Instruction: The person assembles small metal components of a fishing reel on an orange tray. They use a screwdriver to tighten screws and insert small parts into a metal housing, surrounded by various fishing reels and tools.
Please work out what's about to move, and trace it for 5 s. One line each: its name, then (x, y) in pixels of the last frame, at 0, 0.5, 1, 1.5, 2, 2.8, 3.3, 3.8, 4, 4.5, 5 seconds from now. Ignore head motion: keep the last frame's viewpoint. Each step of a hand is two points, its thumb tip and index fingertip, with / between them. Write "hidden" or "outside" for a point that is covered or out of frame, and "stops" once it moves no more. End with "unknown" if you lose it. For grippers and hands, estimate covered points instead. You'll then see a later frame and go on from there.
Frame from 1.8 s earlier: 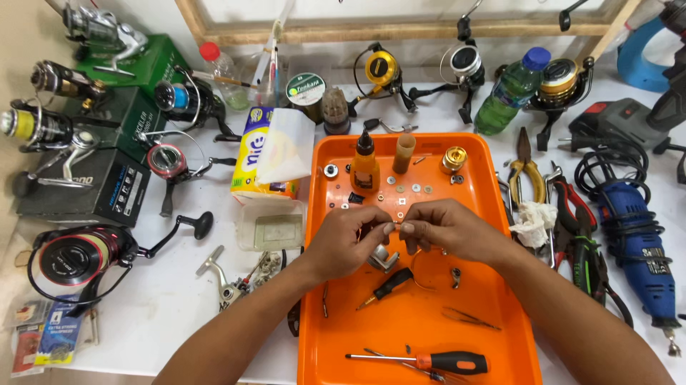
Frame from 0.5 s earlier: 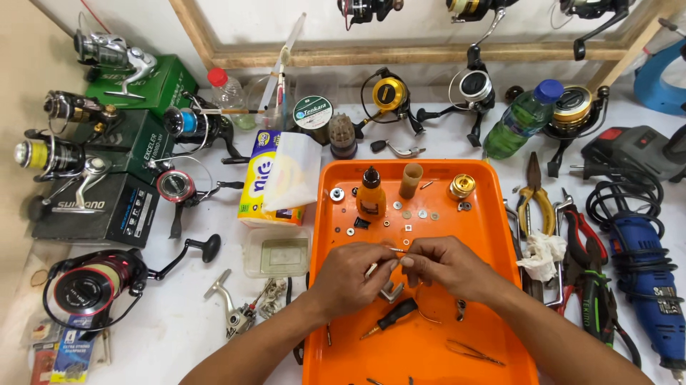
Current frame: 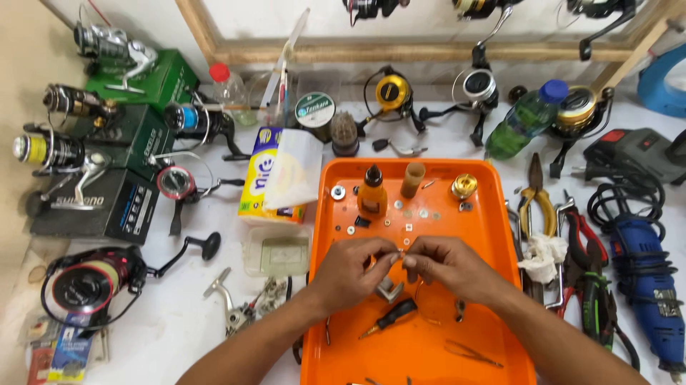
thin metal pin: (400, 253) (404, 251) (402, 255) (403, 260) (404, 262) (406, 265) (404, 270) (403, 270) (403, 267) (403, 270) (403, 273)
left hand: (396, 255)/(397, 260) (403, 250)/(402, 255) (400, 260)/(400, 266) (402, 262)/(403, 267) (402, 260)/(404, 261) (402, 263)/(405, 260) (403, 268)/(403, 264) (399, 266)/(404, 266) (397, 262)/(405, 262) (399, 268)/(403, 265) (401, 272)/(405, 272)
right hand: (405, 260)/(406, 271) (405, 250)/(413, 273) (406, 258)/(415, 269) (406, 263)/(413, 274) (406, 265)/(417, 274) (406, 270)/(417, 275) (403, 276)/(420, 280) (405, 273)/(414, 280) (403, 270)/(410, 275) (406, 272)/(413, 280) (404, 277)/(413, 283)

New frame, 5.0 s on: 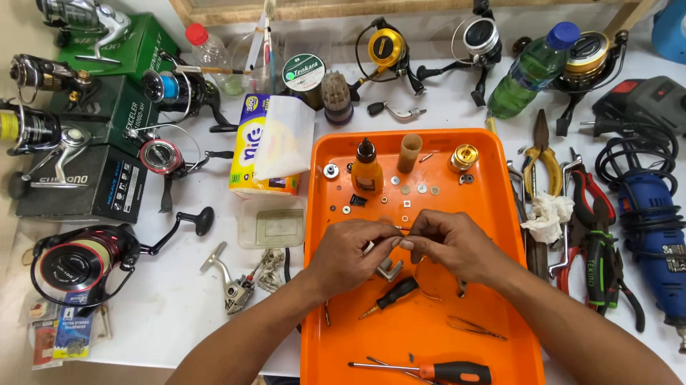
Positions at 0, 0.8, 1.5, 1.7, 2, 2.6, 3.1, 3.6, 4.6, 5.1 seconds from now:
thin metal pin: (401, 240) hidden hidden hidden (404, 240) (414, 251) (407, 240) (406, 246) (409, 247) (404, 244)
right hand: (402, 244)/(412, 250) (406, 241)/(418, 253) (408, 239)/(425, 256) (409, 240)/(419, 251) (408, 242)/(417, 255) (410, 230)/(420, 254) (417, 229)/(402, 229) (412, 244)/(421, 259) (412, 245)/(421, 258) (408, 240)/(415, 259)

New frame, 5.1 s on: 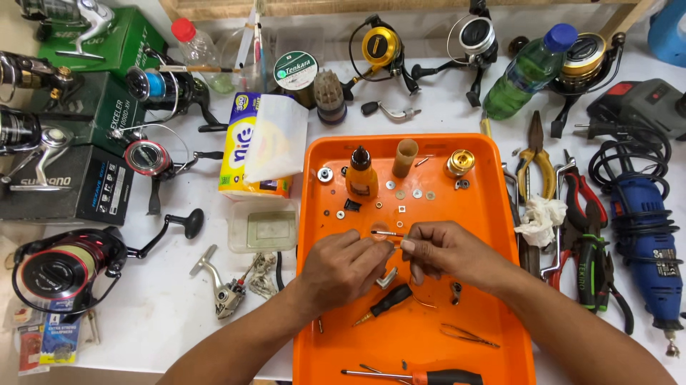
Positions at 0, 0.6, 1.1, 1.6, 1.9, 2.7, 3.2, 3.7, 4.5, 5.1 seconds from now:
left hand: (386, 253)/(387, 249) (391, 239)/(388, 237) (395, 252)/(398, 242) (393, 250)/(391, 251) (393, 247)/(395, 246) (388, 249)/(398, 246) (384, 248)/(392, 246) (383, 253)/(394, 248) (392, 251)/(392, 251) (392, 251)/(392, 255)

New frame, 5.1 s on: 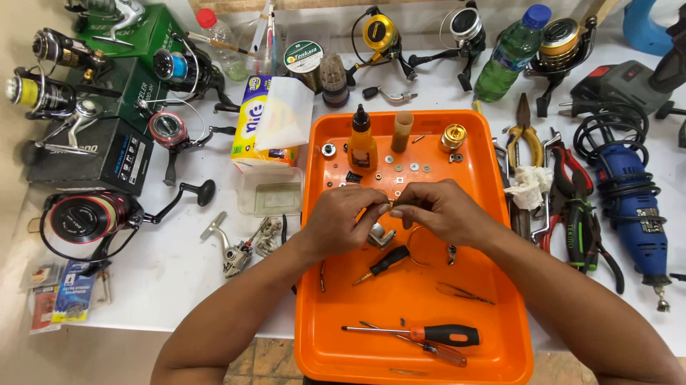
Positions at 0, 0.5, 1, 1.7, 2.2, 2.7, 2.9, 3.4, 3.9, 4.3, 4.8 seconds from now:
thin metal pin: (390, 207) (391, 210) (392, 208) (396, 221) (392, 210) (389, 199) (390, 204) (394, 210) (391, 210) (382, 193) (386, 204)
small dark green sandpaper scrap: hidden hidden hidden (400, 221) (398, 226) (406, 198) (394, 202) (395, 214) (394, 208) (408, 180) (391, 206)
left hand: (386, 203)/(386, 207) (386, 204)/(386, 209) (387, 204)/(387, 211) (385, 216)/(391, 217) (381, 211)/(391, 214) (379, 195)/(381, 201) (387, 202)/(387, 208) (391, 205)/(390, 211) (390, 207)/(392, 211) (372, 185)/(375, 196) (382, 200)/(383, 211)
right hand: (394, 211)/(398, 217) (393, 214)/(400, 220) (393, 211)/(396, 222) (402, 226)/(404, 236) (403, 227)/(396, 234) (408, 206)/(393, 193) (397, 209)/(392, 212) (401, 216)/(392, 221) (397, 215)/(398, 226) (416, 179)/(400, 183) (398, 208)/(393, 210)

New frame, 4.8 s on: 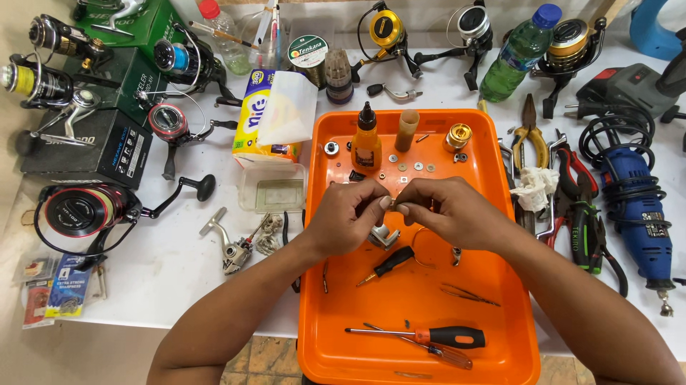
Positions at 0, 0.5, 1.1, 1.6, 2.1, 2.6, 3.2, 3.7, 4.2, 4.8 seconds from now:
thin metal pin: (391, 203) (396, 199) (396, 211) hidden hidden hidden hidden (405, 232) (405, 221) (399, 211)
small dark green sandpaper scrap: (396, 205) (406, 199) (413, 196) (406, 205) (408, 217) (405, 231) (408, 235) (409, 227) (408, 216) (406, 214)
left hand: (388, 199)/(388, 210) (385, 197)/(391, 209) (393, 206)/(400, 207) (399, 216)/(411, 219) (400, 223)/(413, 228) (401, 226)/(411, 234) (404, 235)/(409, 242) (401, 236)/(405, 245) (400, 223)/(404, 228) (399, 216)/(399, 219)
right hand: (403, 208)/(398, 209) (413, 200)/(397, 202) (420, 194)/(410, 188) (407, 210)/(404, 195) (409, 222)/(404, 189) (402, 236)/(396, 195) (406, 235)/(406, 202) (409, 221)/(406, 217) (410, 211)/(408, 210) (409, 209)/(406, 204)

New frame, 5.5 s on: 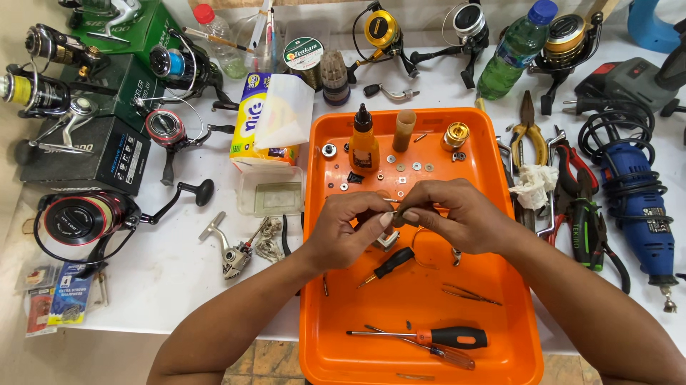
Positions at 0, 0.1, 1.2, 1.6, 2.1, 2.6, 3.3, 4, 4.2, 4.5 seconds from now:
thin metal pin: (392, 213) (393, 211) (393, 213) (396, 222) (396, 223) (393, 213) (395, 217) (392, 200) stops
small dark green sandpaper scrap: (399, 218) (399, 217) (401, 215) (401, 223) (402, 226) (408, 226) (400, 220) (407, 200) (418, 184) (411, 197)
left hand: (392, 213)/(399, 219) (391, 213)/(397, 220) (388, 214)/(393, 220) (391, 220)/(396, 228) (391, 224)/(395, 230) (380, 211)/(387, 218) (392, 219)/(395, 227) (380, 201)/(388, 209) (382, 199)/(389, 205) (390, 206)/(391, 208)
right hand: (406, 208)/(399, 212) (405, 211)/(398, 212) (407, 213)/(396, 215) (404, 221)/(398, 221) (409, 225)/(397, 227) (408, 224)/(401, 215) (401, 216)/(395, 219) (410, 204)/(399, 198) (425, 184)/(415, 181) (414, 203)/(412, 184)

